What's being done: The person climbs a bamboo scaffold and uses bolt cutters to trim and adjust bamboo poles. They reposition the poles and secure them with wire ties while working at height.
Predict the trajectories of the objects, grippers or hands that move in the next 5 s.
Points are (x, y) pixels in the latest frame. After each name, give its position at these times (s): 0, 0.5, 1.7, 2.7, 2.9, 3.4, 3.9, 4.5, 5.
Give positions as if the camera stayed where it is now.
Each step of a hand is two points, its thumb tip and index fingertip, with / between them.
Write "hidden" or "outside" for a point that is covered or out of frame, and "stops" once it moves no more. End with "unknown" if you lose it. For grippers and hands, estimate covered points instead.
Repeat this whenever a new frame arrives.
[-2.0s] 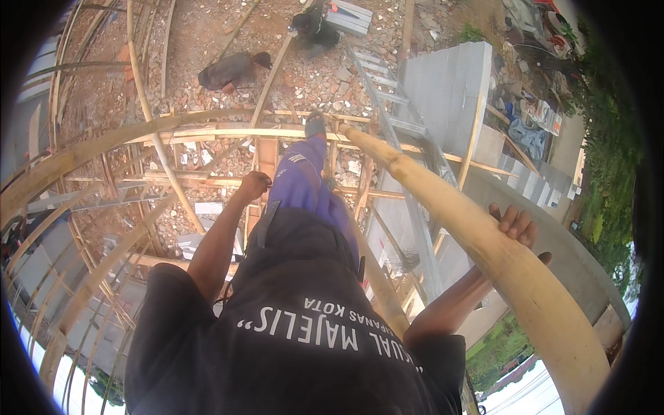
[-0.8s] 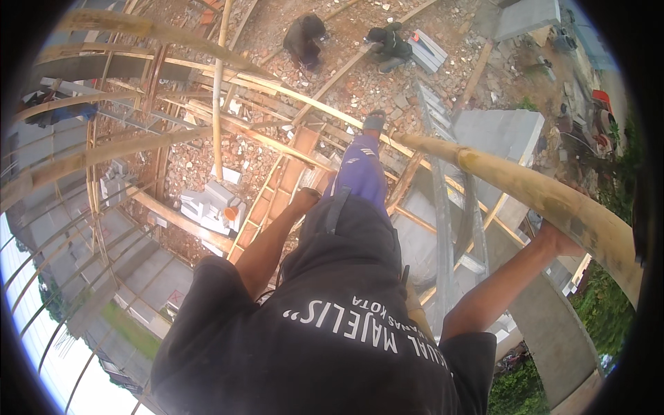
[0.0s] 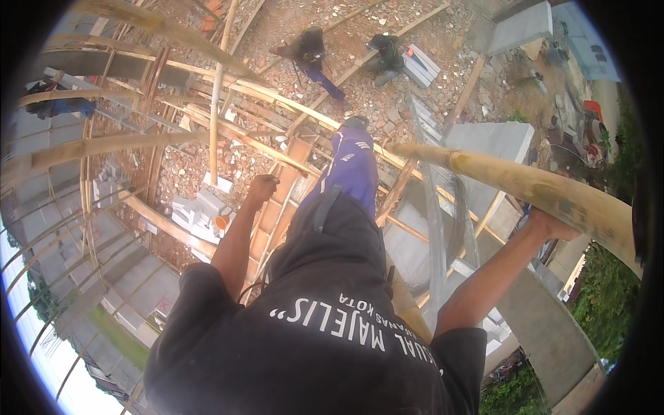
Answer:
thin metal tie wire: hidden hidden hidden (475, 104) (468, 90) (442, 77) (441, 66) (465, 87) (437, 13)
left hand: (278, 181)/(280, 183) (311, 144)/(311, 146) (524, 141)/(527, 140) (507, 14)/(522, 38) outside/(503, 16) (469, 10)/(480, 25) outside/(481, 5) outside/(501, 13) unknown
right hand: (588, 220)/(585, 184) (585, 225)/(580, 188) (473, 161)/(460, 156) (460, 134)/(462, 119) (449, 131)/(449, 118) (425, 148)/(429, 131) (434, 147)/(442, 133) (491, 129)/(508, 117) (434, 133)/(437, 117)

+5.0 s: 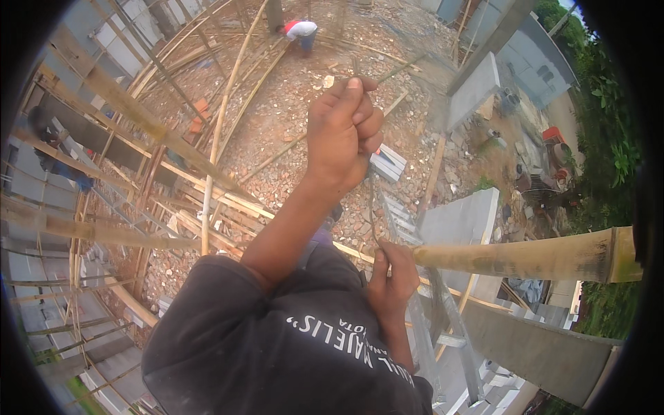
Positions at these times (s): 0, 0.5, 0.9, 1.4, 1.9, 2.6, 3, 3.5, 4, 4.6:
thin metal tie wire: (370, 178) (387, 180) (403, 186) (400, 179) (342, 128) (371, 167) (343, 146) (344, 128) (333, 140) (322, 133)
left hand: (355, 81)/(374, 86) (392, 85)/(407, 107) (383, 105)/(399, 129) (384, 90)/(403, 112) (305, 41)/(325, 42) (331, 98)/(348, 110) (317, 71)/(336, 86) (325, 66)/(345, 82) (303, 62)/(321, 75) (299, 81)/(321, 82)
right hand: (380, 254)/(380, 243) (364, 228)/(363, 218) (419, 205)/(423, 198) (438, 203)/(439, 194) (344, 233)/(335, 229) (401, 205)/(400, 194) (359, 217)/(357, 205) (338, 199)/(333, 187) (325, 204)/(320, 197) (354, 185)/(353, 177)

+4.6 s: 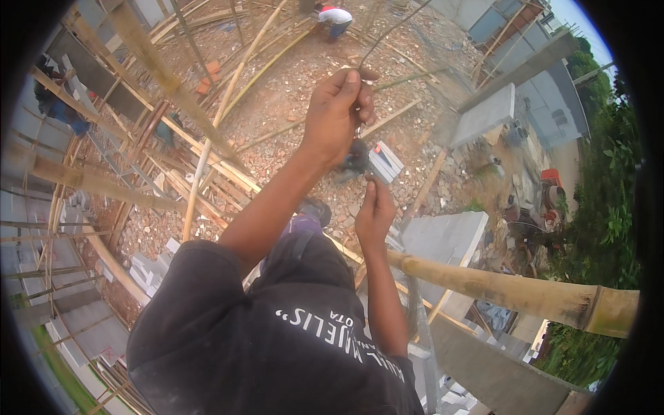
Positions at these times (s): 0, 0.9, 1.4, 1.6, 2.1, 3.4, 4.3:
thin metal tie wire: (357, 127) (357, 118) (341, 91) (378, 98) (354, 97) (293, 135) (337, 124)
left hand: (356, 69)/(375, 77) (332, 39)/(345, 51) (306, 8)/(325, 21) (342, 11)/(360, 29) (339, 23)/(352, 37) outside (312, 28)/(324, 34)
right hand: (372, 184)/(371, 177) (387, 217)/(386, 206) (414, 202)/(417, 187) (415, 153)/(415, 145) (432, 202)/(448, 196) (309, 265)/(296, 248) (366, 226)/(372, 221)

